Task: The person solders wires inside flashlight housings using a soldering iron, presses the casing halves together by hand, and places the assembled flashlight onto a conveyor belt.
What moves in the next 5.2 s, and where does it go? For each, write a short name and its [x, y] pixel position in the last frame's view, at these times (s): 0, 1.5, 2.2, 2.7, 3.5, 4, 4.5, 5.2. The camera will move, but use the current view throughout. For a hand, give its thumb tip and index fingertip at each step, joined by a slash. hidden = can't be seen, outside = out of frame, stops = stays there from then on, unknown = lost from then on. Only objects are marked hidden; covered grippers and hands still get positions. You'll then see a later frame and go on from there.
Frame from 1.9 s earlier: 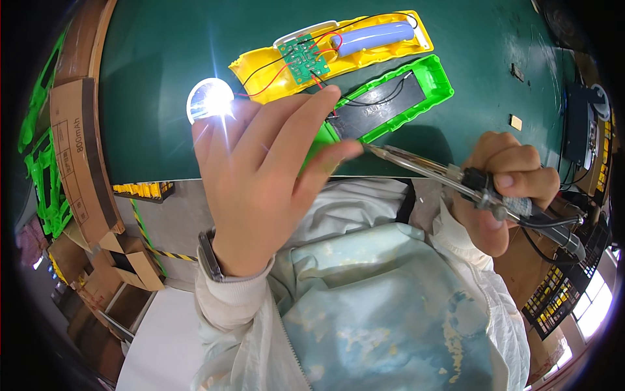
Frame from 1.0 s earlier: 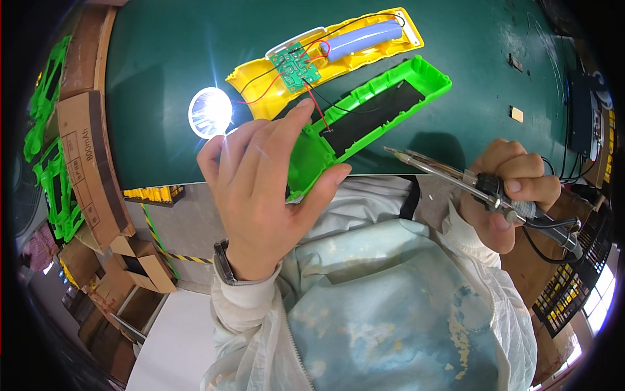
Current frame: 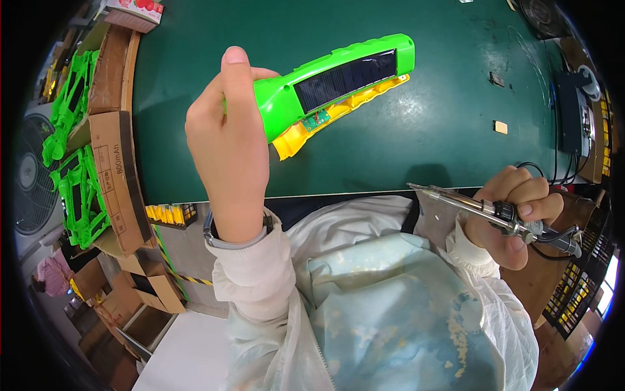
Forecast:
soldering iron: [503, 216] [499, 221] [519, 7] outside outside outside stops
green casing half with solar panel: [327, 85] [339, 97] [349, 86] [354, 81] [379, 70] outside outside outside
yellow flashlight housing with battery and lamp: [337, 110] [353, 106] [361, 104] hidden hidden hidden outside outside
left hand: [237, 50]/[269, 83] [296, 138]/[304, 103] [304, 138]/[317, 100] [305, 139]/[327, 100] [357, 110]/[347, 76] outside outside outside
right hand: [512, 248]/[525, 214] [496, 244]/[511, 211] outside outside outside outside outside outside

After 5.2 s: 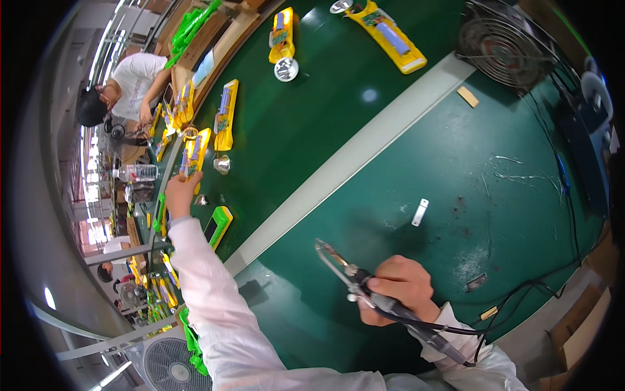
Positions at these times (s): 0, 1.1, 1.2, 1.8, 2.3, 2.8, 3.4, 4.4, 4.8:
soldering iron: [383, 301] [431, 282] [424, 279] [416, 266] [433, 277] [453, 281] [476, 293] [470, 287] [478, 286]
yellow flashlight housing with battery and lamp: [193, 156] [342, 343] [332, 335] stops
green casing half with solar panel: hidden hidden hidden [243, 368] [323, 380] [377, 353] [357, 346] [346, 349] [346, 349]
left hand: [203, 174]/[190, 184] [343, 347]/[319, 342] [331, 341]/[305, 335] [255, 367]/[249, 367] outside [365, 369]/[357, 367] [343, 364]/[342, 356] [309, 342]/[308, 345] [316, 346]/[314, 350]
right hand: [361, 294]/[372, 281] [390, 279]/[406, 270] [390, 277]/[406, 269] [389, 267]/[400, 257] [394, 278]/[407, 267] [394, 281]/[408, 276] [387, 286]/[402, 284] [383, 282]/[396, 280] [383, 283]/[399, 279]

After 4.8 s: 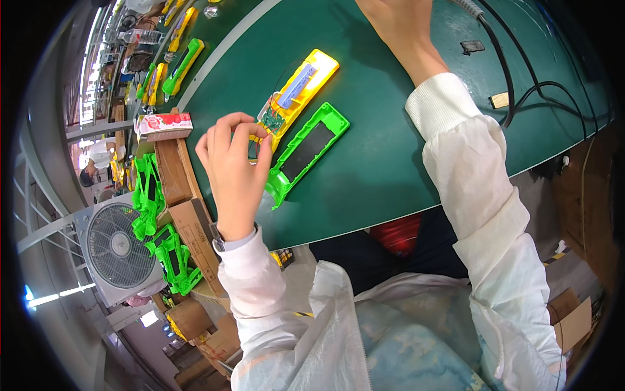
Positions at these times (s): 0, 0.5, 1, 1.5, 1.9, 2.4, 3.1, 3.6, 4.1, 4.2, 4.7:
soldering iron: [467, 5] hidden hidden hidden hidden outside [377, 68] [369, 71] [355, 72] [353, 75] [347, 80]
left hand: [265, 139]/[259, 134] [275, 155]/[266, 150] [240, 137]/[241, 131] [236, 134]/[230, 134] [302, 115]/[295, 114] [280, 121]/[278, 114] [295, 126]/[287, 120] [289, 122]/[281, 117] [289, 115]/[284, 112] stops
right hand: outside outside outside outside outside outside [369, 77]/[392, 40] [362, 82]/[383, 45] [356, 78]/[361, 46] [355, 82]/[360, 49] [351, 98]/[357, 57]

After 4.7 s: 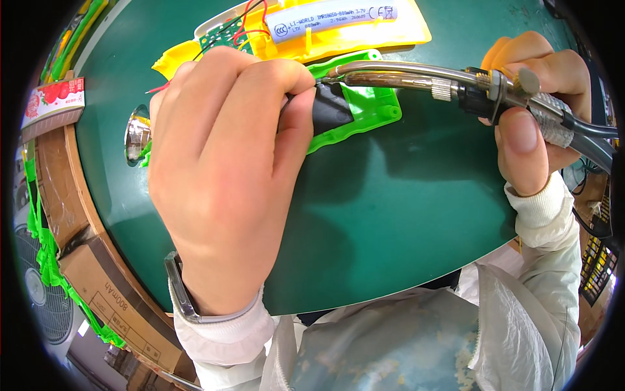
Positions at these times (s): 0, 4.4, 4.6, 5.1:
soldering iron: [490, 94] [491, 106] [494, 107] [502, 116]
right hand: [513, 145]/[519, 71] [517, 147]/[525, 86] [523, 152]/[530, 93] [532, 176]/[541, 110]

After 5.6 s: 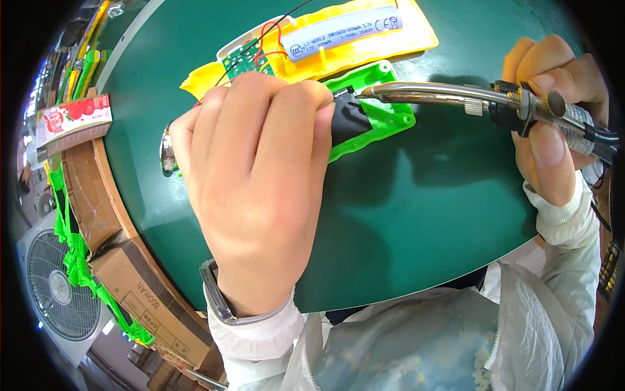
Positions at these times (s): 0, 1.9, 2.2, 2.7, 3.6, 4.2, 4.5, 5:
soldering iron: [513, 107] [554, 97] [566, 92] [553, 68] [561, 163] [557, 175] [551, 176] [553, 188]
yellow flashlight housing with battery and lamp: [308, 47] [295, 65] [248, 94] [287, 92] [262, 54] stops
green casing half with solar panel: [339, 117] [362, 115] [330, 105] [398, 88] [417, 107] stops
left hand: [304, 108]/[309, 104] [318, 193]/[301, 179] [333, 183]/[311, 193] [290, 162]/[297, 126] [370, 111]/[372, 109] [386, 119]/[384, 108] [420, 127]/[406, 111] [415, 125]/[407, 115]
right hand: [542, 161]/[542, 85] [558, 120]/[571, 85] unknown

